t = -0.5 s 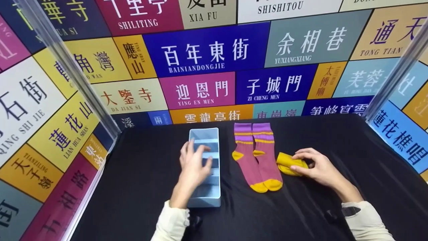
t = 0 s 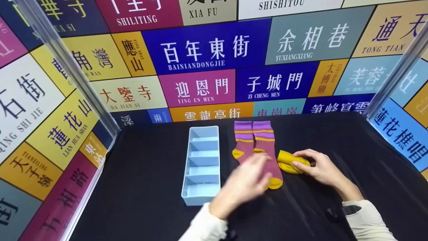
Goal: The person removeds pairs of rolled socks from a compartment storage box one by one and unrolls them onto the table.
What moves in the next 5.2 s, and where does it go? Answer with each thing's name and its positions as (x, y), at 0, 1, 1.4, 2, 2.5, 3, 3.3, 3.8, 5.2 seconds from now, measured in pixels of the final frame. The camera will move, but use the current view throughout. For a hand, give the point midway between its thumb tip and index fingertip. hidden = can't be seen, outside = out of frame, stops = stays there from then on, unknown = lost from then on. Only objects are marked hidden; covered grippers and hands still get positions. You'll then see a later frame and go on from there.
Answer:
yellow sock with striped cuff: (290, 166) (290, 165) (289, 163) (288, 162) (285, 159) (283, 157) stops
left hand: (274, 163) (295, 177) (294, 178) (295, 179) (294, 179) (293, 178) (294, 178) (293, 181) (293, 181)
right hand: (297, 157) (302, 151) (301, 151) (302, 150) (302, 141) (295, 139) (297, 135) (293, 135) (303, 127)

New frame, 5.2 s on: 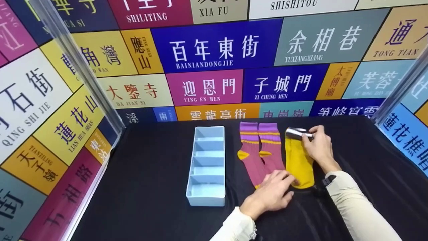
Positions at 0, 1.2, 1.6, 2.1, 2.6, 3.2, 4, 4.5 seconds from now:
yellow sock with striped cuff: (299, 159) (301, 160) (304, 159) (311, 158) (312, 158) (314, 159) (323, 160) (323, 161)
yellow sock with striped cuff: (288, 158) (288, 156) (289, 156) (292, 157) (292, 158) (294, 158) (298, 160) (298, 161)
right hand: (310, 130) (309, 140) (315, 138) (323, 134) (325, 145) (324, 163) (338, 161) (339, 167)

